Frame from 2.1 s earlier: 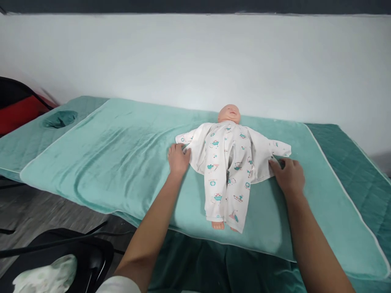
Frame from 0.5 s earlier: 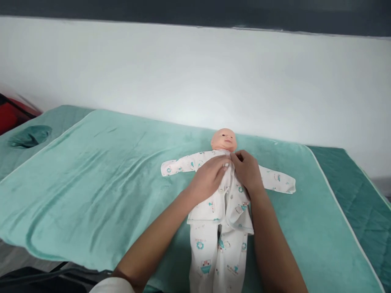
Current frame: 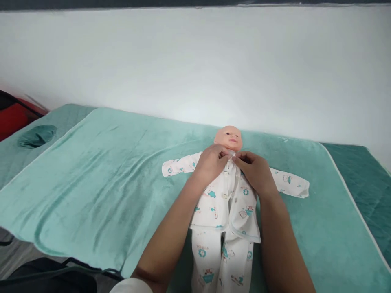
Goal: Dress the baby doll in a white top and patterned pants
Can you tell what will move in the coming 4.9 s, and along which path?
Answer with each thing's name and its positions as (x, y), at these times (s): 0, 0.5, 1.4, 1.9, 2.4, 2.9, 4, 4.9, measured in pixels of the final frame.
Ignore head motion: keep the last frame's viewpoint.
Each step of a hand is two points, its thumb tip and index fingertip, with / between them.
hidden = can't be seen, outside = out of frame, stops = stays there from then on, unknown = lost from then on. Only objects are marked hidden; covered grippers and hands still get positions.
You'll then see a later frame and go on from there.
left hand: (228, 156)/(229, 161) (230, 153)/(231, 157) (230, 159)/(228, 157) (227, 159)/(232, 160) (224, 158)/(234, 158) (224, 159)/(233, 158) (225, 172)/(225, 173) (227, 175)/(227, 178)
right hand: (234, 158)/(233, 160) (234, 158)/(233, 155) (227, 166)/(228, 159) (227, 167)/(229, 155) (228, 166)/(229, 165) (236, 165)/(230, 162) (229, 178)/(238, 182) (235, 183)/(236, 182)

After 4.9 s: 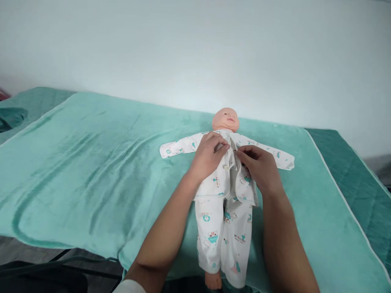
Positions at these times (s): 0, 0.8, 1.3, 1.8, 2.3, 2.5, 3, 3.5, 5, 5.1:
left hand: (228, 146)/(229, 149) (233, 149)/(231, 151) (230, 152)/(227, 151) (230, 153)/(226, 153) (230, 154)/(226, 149) (231, 155)/(225, 150) (228, 154)/(228, 155) (225, 172)/(226, 172) (231, 171)/(229, 172) (233, 171)/(228, 172)
right hand: (236, 152)/(236, 153) (236, 150)/(234, 150) (230, 157)/(232, 153) (227, 158)/(230, 154) (227, 160)/(227, 150) (226, 160)/(227, 150) (227, 162)/(232, 152) (233, 175)/(242, 183) (234, 164)/(233, 179) (235, 163)/(233, 177)

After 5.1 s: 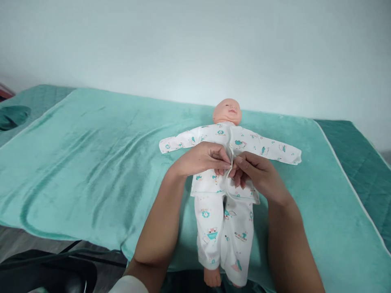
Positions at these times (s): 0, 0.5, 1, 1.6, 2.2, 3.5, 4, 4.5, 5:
left hand: (233, 166)/(229, 167) (232, 168)/(229, 169) (226, 168)/(229, 162) (233, 164)/(226, 171) (227, 138)/(235, 128) (178, 153)/(175, 136) (160, 150)/(159, 133) (160, 157)/(158, 142) (183, 226)/(186, 212)
right hand: (236, 157)/(234, 172) (237, 156)/(236, 167) (235, 157)/(235, 169) (244, 155)/(243, 165) (234, 154)/(233, 137) (276, 158)/(281, 147) (282, 168)/(292, 157) (283, 171)/(296, 161) (259, 254)/(264, 232)

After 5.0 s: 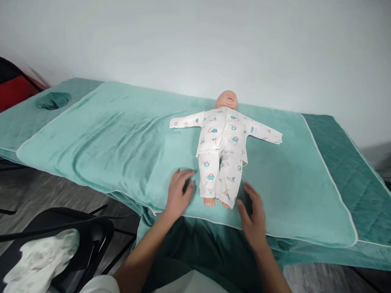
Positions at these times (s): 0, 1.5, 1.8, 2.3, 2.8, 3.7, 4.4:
left hand: (188, 177)/(191, 168) (205, 202)/(202, 196) (202, 204)/(202, 203) (199, 206)/(200, 201) (194, 145)/(195, 144) (208, 129)/(208, 127) (211, 151)/(215, 151)
right hand: (242, 196)/(247, 182) (215, 202)/(211, 198) (216, 206)/(213, 201) (229, 210)/(222, 206) (247, 160)/(250, 155) (242, 138)/(241, 134) (242, 159)/(243, 153)

